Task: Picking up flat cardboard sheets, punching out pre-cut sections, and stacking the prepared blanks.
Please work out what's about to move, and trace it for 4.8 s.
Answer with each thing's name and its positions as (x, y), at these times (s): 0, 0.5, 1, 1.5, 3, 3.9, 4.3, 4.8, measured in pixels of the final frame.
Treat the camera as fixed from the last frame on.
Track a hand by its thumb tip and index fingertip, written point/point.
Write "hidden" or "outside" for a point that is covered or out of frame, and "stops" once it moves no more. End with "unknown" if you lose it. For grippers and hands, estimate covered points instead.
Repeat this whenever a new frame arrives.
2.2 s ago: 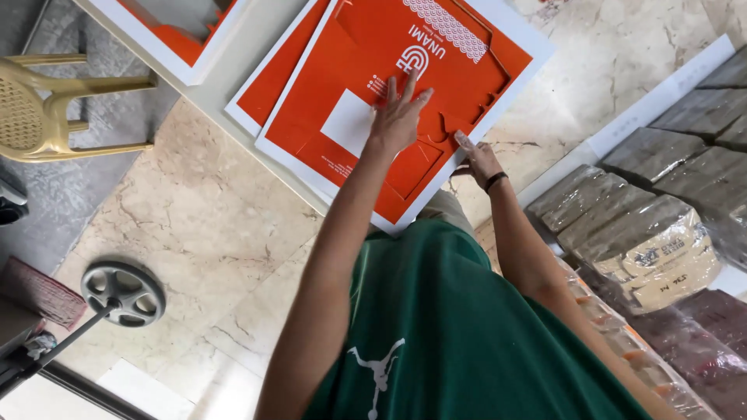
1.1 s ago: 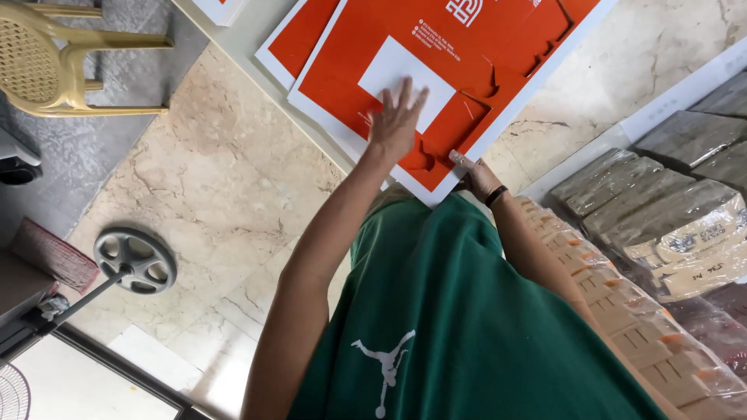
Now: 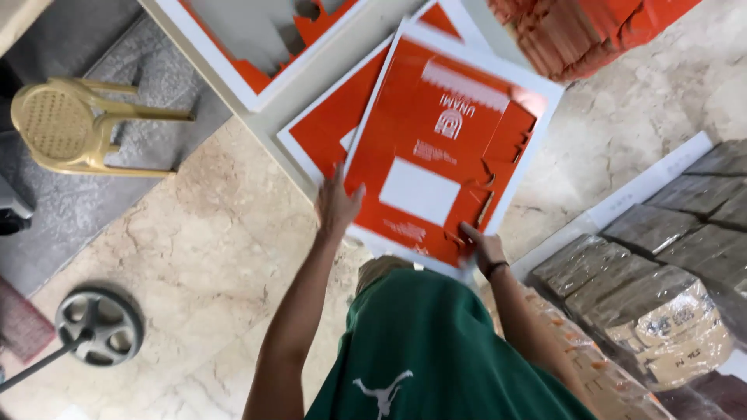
orange UNAMI box blank: (437, 154) (428, 166) (422, 159) (452, 154) (416, 148) (414, 152) (415, 155) (420, 146)
white-edged orange cardboard frame: (437, 154) (428, 163) (422, 154) (452, 154) (413, 147) (410, 150) (415, 153) (420, 144)
left hand: (365, 183)/(343, 161) (434, 258)/(436, 258) (406, 248)/(409, 245) (380, 190)/(370, 184) (515, 154)/(488, 99) (476, 162)/(487, 112) (488, 163)/(497, 111) (483, 159)/(488, 115)
right hand: (458, 218)/(466, 225) (516, 157)/(529, 150) (533, 134)/(540, 127) (501, 82)/(495, 55) (508, 105)/(522, 118) (528, 165)/(514, 181) (504, 167)/(506, 177) (531, 135)/(516, 155)

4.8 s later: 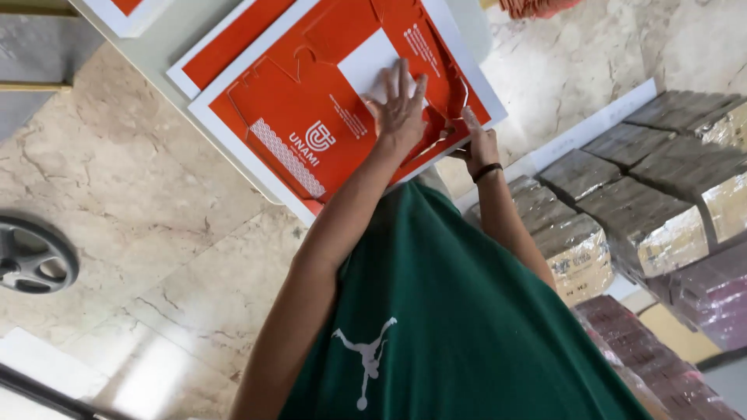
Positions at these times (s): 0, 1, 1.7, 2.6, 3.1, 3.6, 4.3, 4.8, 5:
orange UNAMI box blank: (347, 107) (350, 97) (350, 88) (352, 90) (353, 92) (347, 102) (351, 100) (354, 96) (355, 102)
white-edged orange cardboard frame: (347, 105) (349, 90) (347, 78) (349, 78) (351, 70) (347, 99) (353, 100) (356, 94) (361, 97)
left hand: (415, 125)/(424, 75) (401, 99)/(405, 38) (398, 102)/(407, 38) (415, 72)/(400, 13) (416, 72)/(404, 7) (387, 142)/(397, 112) (398, 129)/(377, 74) (389, 157)/(368, 96) (380, 151)/(367, 95)
right hand: (462, 109)/(447, 127) (486, 29)/(477, 65) outside outside outside (514, 123)/(490, 122) (399, 144)/(391, 160) (397, 148)/(392, 169) (393, 152)/(396, 185)

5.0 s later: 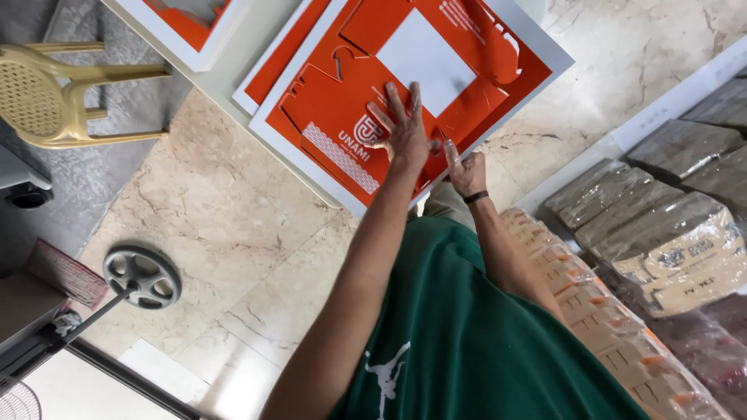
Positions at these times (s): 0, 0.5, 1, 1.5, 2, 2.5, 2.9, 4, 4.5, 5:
white-edged orange cardboard frame: (405, 87) (399, 87) (401, 79) (390, 90) (385, 90) (385, 84) (380, 97) (379, 90) (378, 90) (387, 95)
left hand: (431, 141)/(411, 84) (429, 135)/(413, 82) (422, 131)/(415, 84) (357, 169)/(314, 156) (371, 192)/(345, 203) (363, 194)/(339, 204) (348, 184)/(300, 189) (285, 124)/(262, 117) (355, 187)/(332, 199) (354, 191)/(330, 201)
right hand: (444, 138)/(452, 174) (448, 127)/(459, 148) (456, 141)/(457, 171) (508, 117)/(512, 132) (494, 36)/(508, 1) (496, 39)/(501, 16) (517, 42)/(523, 3) outside (481, 24)/outside (471, 17)/outside

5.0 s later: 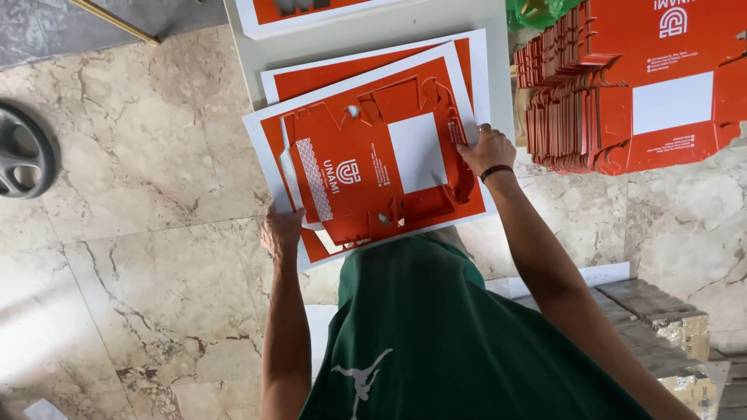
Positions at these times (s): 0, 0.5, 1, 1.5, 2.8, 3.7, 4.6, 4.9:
orange UNAMI box blank: (379, 163) (379, 164) (385, 160) (385, 160) (385, 160) (351, 174) (704, 47) (650, 63)
white-edged orange cardboard frame: (373, 157) (375, 159) (373, 108) outside outside stops
left hand: (302, 210)/(276, 205) (295, 206)/(267, 198) (279, 157)/(246, 145) outside (289, 42)/outside (273, 188)/(265, 171) outside outside
right hand: (458, 148)/(479, 135) (466, 142)/(484, 122) (480, 100)/(503, 81) outside (412, 27)/outside (433, 177)/(440, 169) (691, 172)/(690, 177) (671, 151)/(658, 169)

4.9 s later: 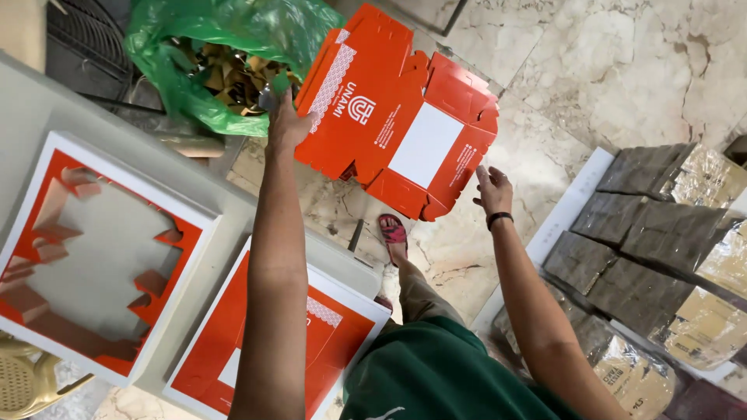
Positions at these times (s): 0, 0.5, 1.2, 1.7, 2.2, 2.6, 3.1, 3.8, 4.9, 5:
orange UNAMI box blank: (394, 126) (398, 120) (392, 118) (340, 170) (345, 227) stops
orange printed cardboard sheet: (280, 344) (280, 344) (280, 344) (280, 344) (281, 335) (277, 338) (273, 346) (268, 345) (266, 355) (265, 353)
left hand: (316, 112)/(288, 88) (322, 106)/(303, 85) (400, 182)/(377, 183) (300, 304)/(283, 291) (274, 419)/(257, 419) outside outside outside outside outside
right hand: (475, 165)/(489, 168) (458, 154)/(486, 154) (433, 85)/(452, 71) (390, 218)/(390, 229) (377, 292)/(383, 281) (378, 284)/(387, 269) (375, 297)/(385, 282) (372, 310)/(382, 295) stops

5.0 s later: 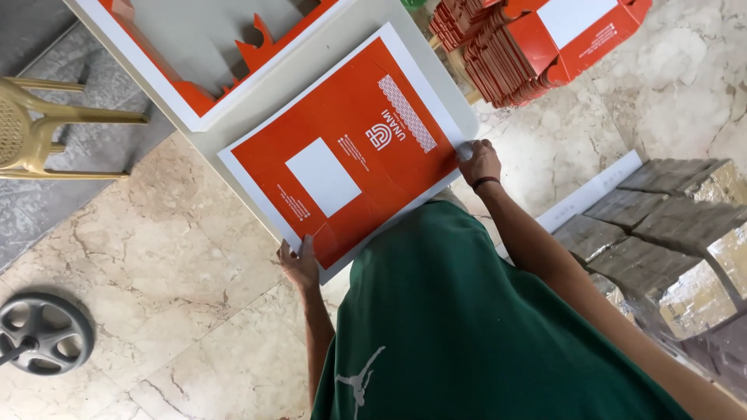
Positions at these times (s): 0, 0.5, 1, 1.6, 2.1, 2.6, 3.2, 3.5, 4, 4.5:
orange printed cardboard sheet: (350, 155) (349, 153) (353, 155) (351, 155) (351, 155) (354, 159) (355, 172) (356, 164) (354, 159) (357, 158)
left hand: (313, 236)/(292, 235) (319, 241)/(307, 242) (313, 242)/(317, 248) (314, 248)/(283, 248) (314, 244)/(321, 238) (314, 247)/(324, 246) (326, 265)/(308, 260) (380, 200)/(342, 181) (436, 151)/(389, 118) (422, 160)/(401, 104)
right hand: (456, 155)/(470, 149) (465, 150)/(472, 143) (467, 153)/(476, 148) (466, 155)/(476, 152) (464, 155)/(475, 152) (479, 140)/(483, 159) (451, 167)/(459, 165) (456, 158)/(462, 160) (462, 177)/(473, 184) (409, 66)/(395, 64)

